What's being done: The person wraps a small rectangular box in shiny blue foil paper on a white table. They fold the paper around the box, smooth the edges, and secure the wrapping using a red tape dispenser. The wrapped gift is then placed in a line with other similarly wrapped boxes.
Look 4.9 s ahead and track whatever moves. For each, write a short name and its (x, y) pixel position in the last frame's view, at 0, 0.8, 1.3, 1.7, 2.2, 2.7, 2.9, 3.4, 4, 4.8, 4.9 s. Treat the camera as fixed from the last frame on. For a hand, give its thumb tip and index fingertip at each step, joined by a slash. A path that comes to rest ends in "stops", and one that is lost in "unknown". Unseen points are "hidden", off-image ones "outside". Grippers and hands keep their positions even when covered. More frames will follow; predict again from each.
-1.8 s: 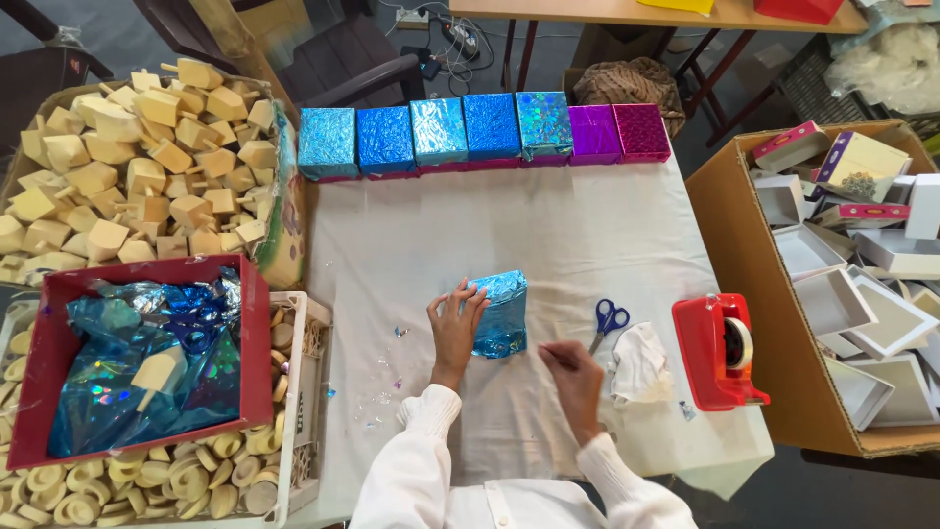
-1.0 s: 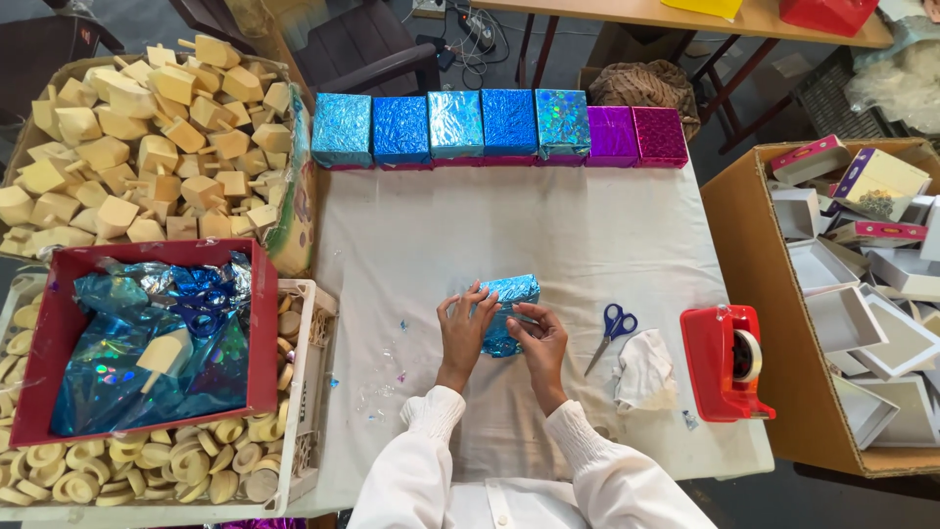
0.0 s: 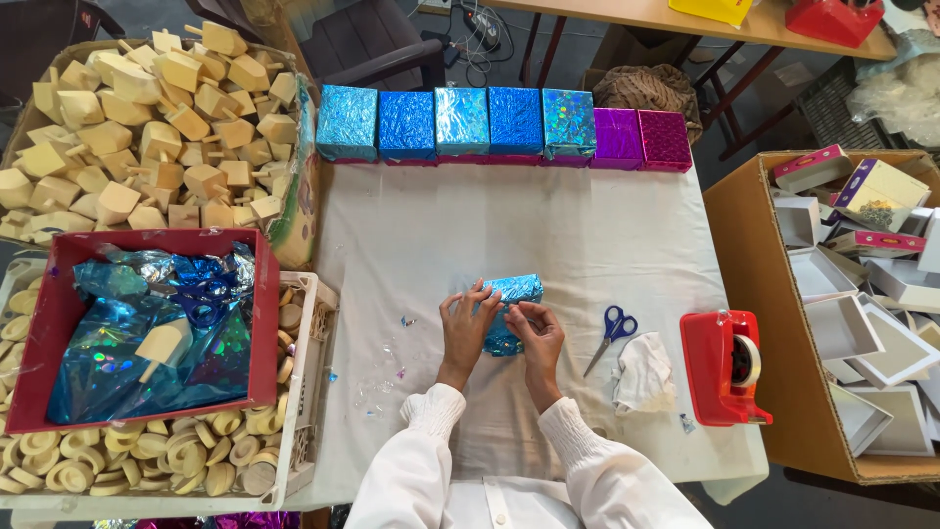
right hand: (516, 311)/(521, 303) (513, 314)/(519, 308) (508, 312)/(534, 306) (514, 311)/(532, 303) (557, 326)/(561, 320) (619, 376)/(620, 363) (562, 396)/(560, 388) (455, 381)/(457, 374) (791, 429)/(803, 430) (846, 420)/(859, 417) (840, 434)/(847, 429)

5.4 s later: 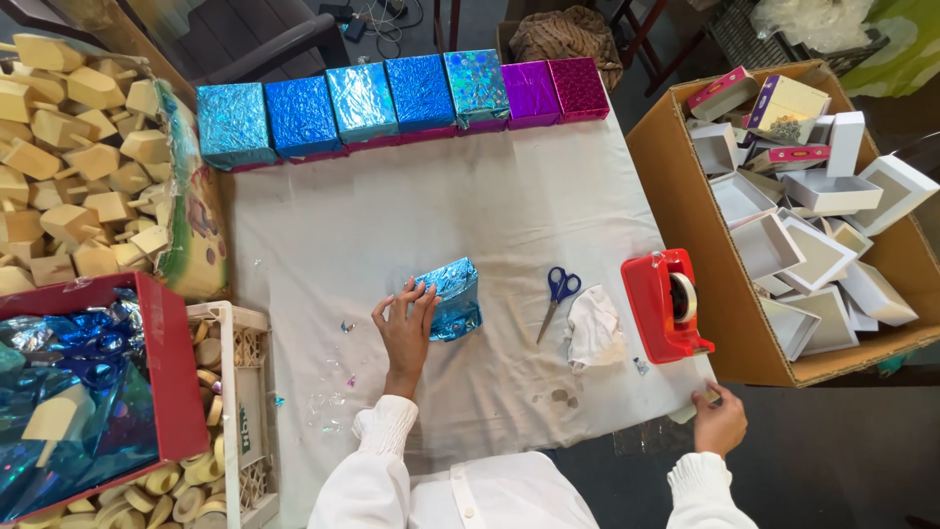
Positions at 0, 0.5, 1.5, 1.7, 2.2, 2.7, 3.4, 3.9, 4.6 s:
right hand: (693, 393)/(709, 383) (735, 466)/(721, 473) (696, 338)/(699, 339) (702, 339)/(699, 338) (710, 337)/(709, 331) (710, 351)/(729, 353) (708, 365)/(722, 364) (698, 357)/(710, 363) (600, 369)/(614, 363)

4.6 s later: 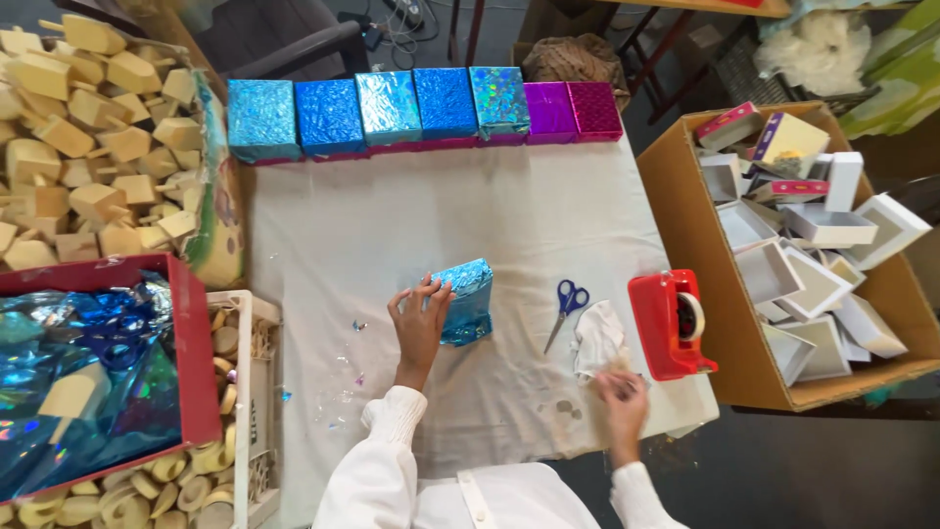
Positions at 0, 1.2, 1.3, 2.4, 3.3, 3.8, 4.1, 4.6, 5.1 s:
small box wrapped in shiny blue foil: (464, 303) (461, 297) (460, 297) (463, 300) (472, 303) (488, 314) (494, 309) (485, 300) (496, 304)
left hand: (451, 295)/(447, 284) (452, 300)/(450, 288) (451, 300)/(449, 288) (418, 309)/(410, 313) (447, 323)/(438, 303) (449, 313)/(443, 303) (488, 325)/(486, 309) (471, 273)/(465, 277) (507, 304)/(489, 297)
right hand: (602, 379)/(616, 374) (465, 298)/(484, 293) (464, 298)/(484, 295) (458, 376)/(466, 352) (484, 330)/(486, 313) (503, 324)/(512, 296) (501, 321)/(516, 294) stops

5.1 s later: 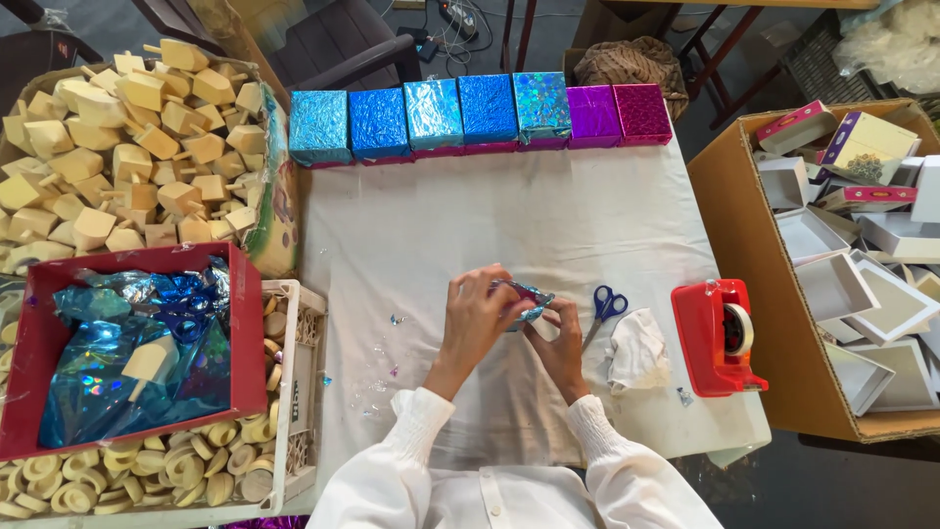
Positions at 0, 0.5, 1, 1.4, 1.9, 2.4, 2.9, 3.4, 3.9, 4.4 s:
small box wrapped in shiny blue foil: (521, 306) (517, 302) (515, 298) (519, 301) (521, 303) (504, 303) stops
left hand: (530, 305)/(513, 297) (521, 328)/(523, 321) (537, 298)/(509, 300) (533, 294)/(517, 296) (543, 348)/(508, 318) (517, 323)/(507, 307) (472, 307)/(466, 291) (488, 304)/(486, 286) (502, 340)/(471, 279) (497, 324)/(486, 312)

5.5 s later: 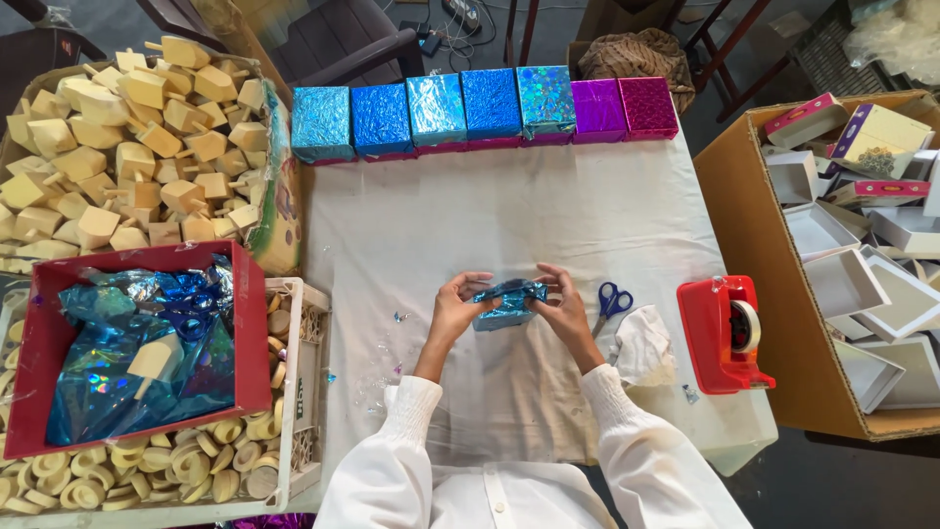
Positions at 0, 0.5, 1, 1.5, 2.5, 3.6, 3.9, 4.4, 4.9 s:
left hand: (500, 302)/(490, 275) (498, 303)/(489, 282) (499, 321)/(479, 299) (502, 322)/(492, 304) (490, 320)/(487, 302) (499, 327)/(492, 309) (496, 310)/(488, 304) (487, 304)/(486, 297) (487, 304)/(465, 280)
right hand: (526, 298)/(544, 265) (527, 302)/(555, 275) (523, 314)/(538, 294) (522, 316)/(533, 296) (525, 312)/(534, 294) (523, 313)/(530, 301) (525, 310)/(527, 303) (524, 304)/(528, 297) (521, 305)/(529, 293)

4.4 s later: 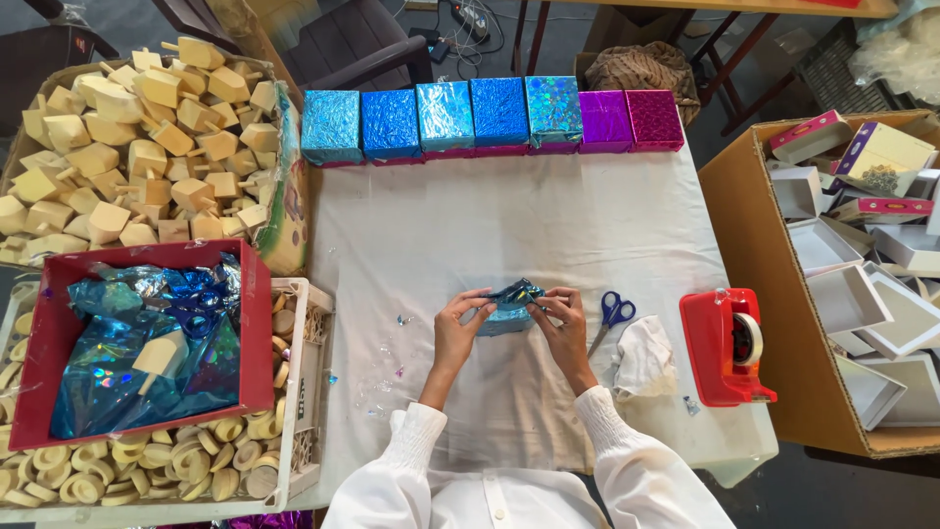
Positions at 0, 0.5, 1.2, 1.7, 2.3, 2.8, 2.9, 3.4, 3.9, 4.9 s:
left hand: (493, 306)/(491, 299) (492, 305)/(471, 282) (494, 306)/(493, 298) (495, 310)/(495, 293) (485, 309)/(497, 294) (480, 307)/(497, 288) (478, 305)/(494, 286) (481, 308)/(498, 293) (498, 301)/(497, 296) (509, 309)/(479, 283)
right hand: (529, 307)/(533, 300) (526, 307)/(534, 296) (526, 302)/(529, 277) (534, 298)/(527, 287) (535, 297)/(529, 288) (533, 304)/(524, 287) (532, 300)/(524, 287) (530, 300)/(523, 290) (530, 301)/(521, 289) (522, 304)/(533, 267)

